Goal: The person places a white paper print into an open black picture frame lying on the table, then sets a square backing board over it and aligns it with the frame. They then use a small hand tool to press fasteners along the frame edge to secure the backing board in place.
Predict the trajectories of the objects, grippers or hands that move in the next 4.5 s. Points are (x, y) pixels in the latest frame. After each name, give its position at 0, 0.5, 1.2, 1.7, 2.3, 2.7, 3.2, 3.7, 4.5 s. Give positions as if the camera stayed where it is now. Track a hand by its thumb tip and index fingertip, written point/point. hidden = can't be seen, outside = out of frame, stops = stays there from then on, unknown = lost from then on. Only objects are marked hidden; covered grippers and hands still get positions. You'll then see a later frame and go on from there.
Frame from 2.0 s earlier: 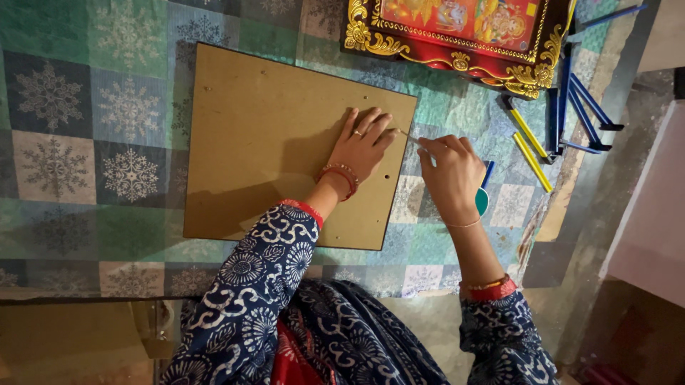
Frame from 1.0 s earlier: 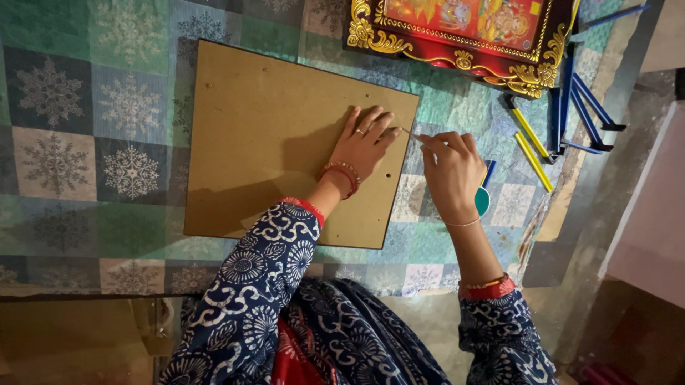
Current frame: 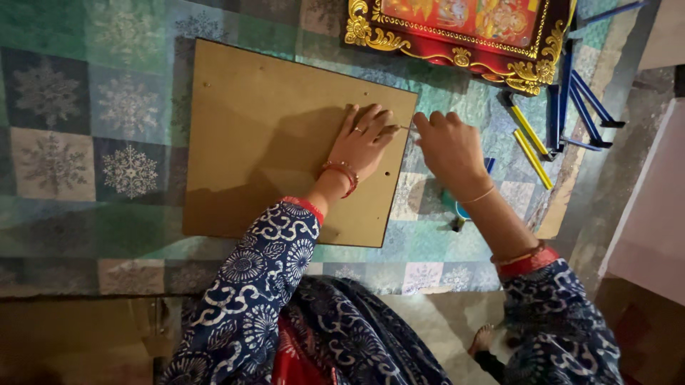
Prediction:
small screwdriver: (417, 130) (418, 129) (418, 129) (419, 129) (420, 128) (415, 104) (397, 94) stops
left hand: (383, 142)/(394, 127) (383, 142)/(393, 124) (382, 143)/(393, 125) (383, 142)/(394, 125) (383, 142)/(393, 124) (370, 137)/(371, 108) (368, 132)/(363, 96) stops
right hand: (420, 139)/(423, 131) (416, 136)/(423, 130) (416, 138)/(424, 131) (418, 140)/(424, 128) (422, 136)/(432, 135) (415, 113)/(420, 109) (405, 100)/(399, 95) (402, 96)/(404, 95) (401, 102)/(401, 92)

